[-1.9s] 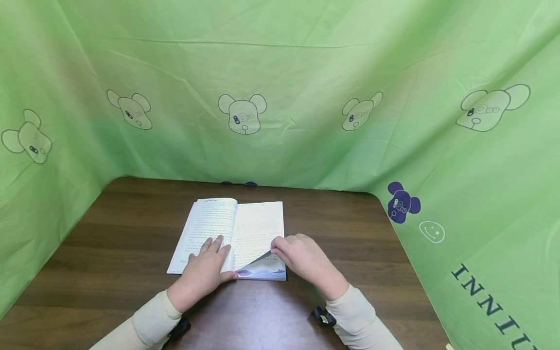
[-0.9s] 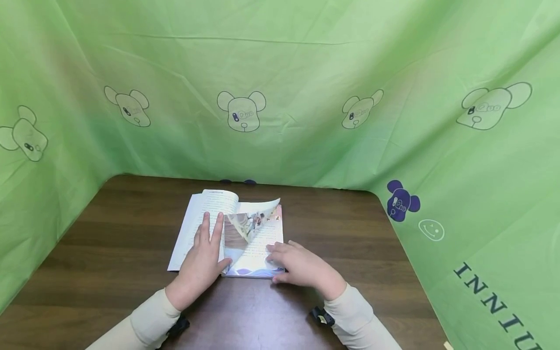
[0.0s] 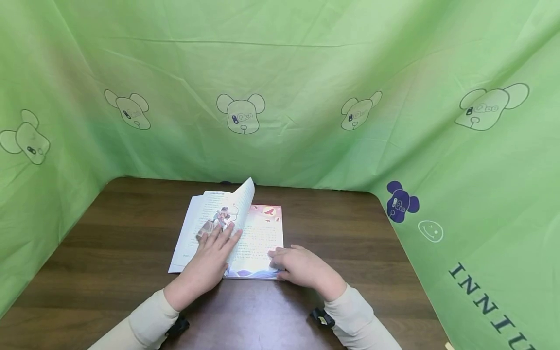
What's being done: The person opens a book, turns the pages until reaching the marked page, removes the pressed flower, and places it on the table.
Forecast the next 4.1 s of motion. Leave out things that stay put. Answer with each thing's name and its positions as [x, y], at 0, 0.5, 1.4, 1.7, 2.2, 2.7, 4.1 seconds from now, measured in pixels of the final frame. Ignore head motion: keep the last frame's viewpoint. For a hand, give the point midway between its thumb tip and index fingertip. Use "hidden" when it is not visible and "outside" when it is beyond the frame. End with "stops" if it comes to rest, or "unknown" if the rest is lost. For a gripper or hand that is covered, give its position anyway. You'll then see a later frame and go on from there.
left hand: [247, 247] [245, 251] [248, 262] [250, 266] [249, 264] [248, 250] [241, 242]
right hand: [291, 273] [292, 271] [291, 261] [287, 256] [285, 253] [290, 240] [288, 274]

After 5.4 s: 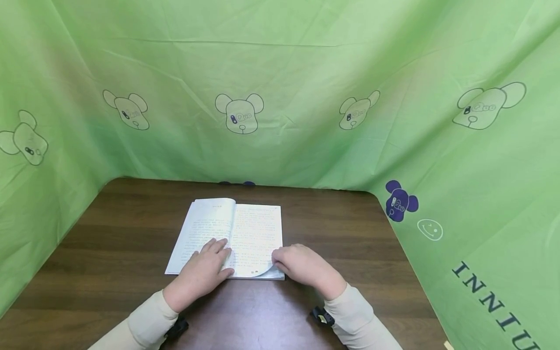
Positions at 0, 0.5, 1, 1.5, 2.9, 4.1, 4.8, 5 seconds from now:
left hand: [247, 261] [248, 264] [247, 259] [243, 241] [242, 243] [242, 256] [245, 260] [247, 261]
right hand: [293, 265] [290, 255] [286, 245] [288, 240] [288, 271] [289, 271] [296, 269] [293, 264]

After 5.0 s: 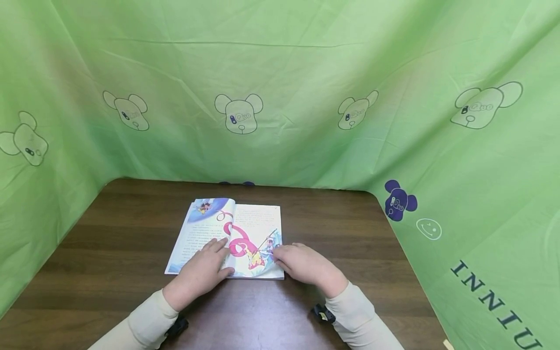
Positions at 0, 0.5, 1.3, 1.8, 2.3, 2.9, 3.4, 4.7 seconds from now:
left hand: [247, 261] [250, 264] [243, 244] [238, 239] [238, 241] [237, 244] [239, 253] [247, 260]
right hand: [293, 263] [288, 249] [288, 244] [286, 270] [289, 272] [289, 272] [291, 271] [289, 252]

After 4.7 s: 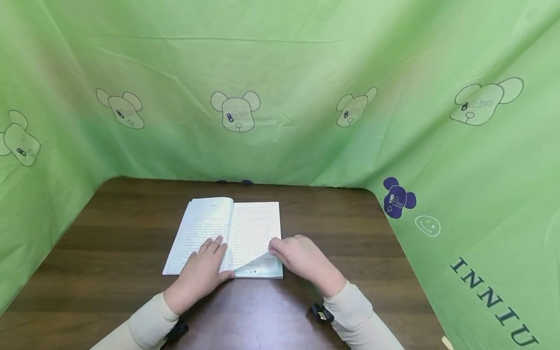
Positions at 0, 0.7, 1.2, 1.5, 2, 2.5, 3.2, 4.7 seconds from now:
left hand: [245, 259] [243, 247] [237, 238] [238, 240] [240, 243] [238, 255] [237, 254] [245, 258]
right hand: [287, 251] [287, 248] [286, 269] [287, 272] [286, 272] [287, 272] [288, 271] [284, 248]

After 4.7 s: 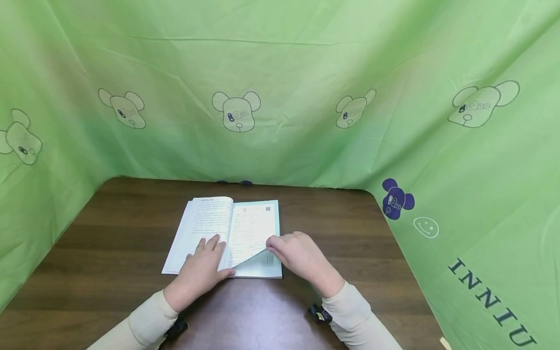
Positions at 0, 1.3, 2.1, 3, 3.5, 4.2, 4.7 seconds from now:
left hand: [244, 258] [234, 237] [237, 246] [235, 253] [242, 255] [244, 257] [241, 247]
right hand: [283, 248] [286, 272] [286, 271] [288, 271] [292, 266] [285, 249] [286, 249]

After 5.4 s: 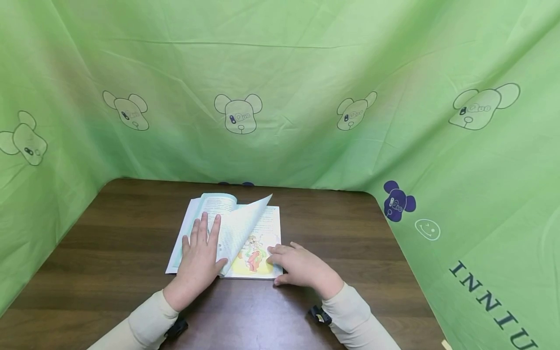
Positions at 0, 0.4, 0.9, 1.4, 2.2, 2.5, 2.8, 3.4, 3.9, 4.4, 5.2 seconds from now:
left hand: [237, 239] [240, 243] [241, 245] [243, 250] [237, 256] [243, 255] [245, 256] [246, 261] [245, 257] [239, 240] [242, 243]

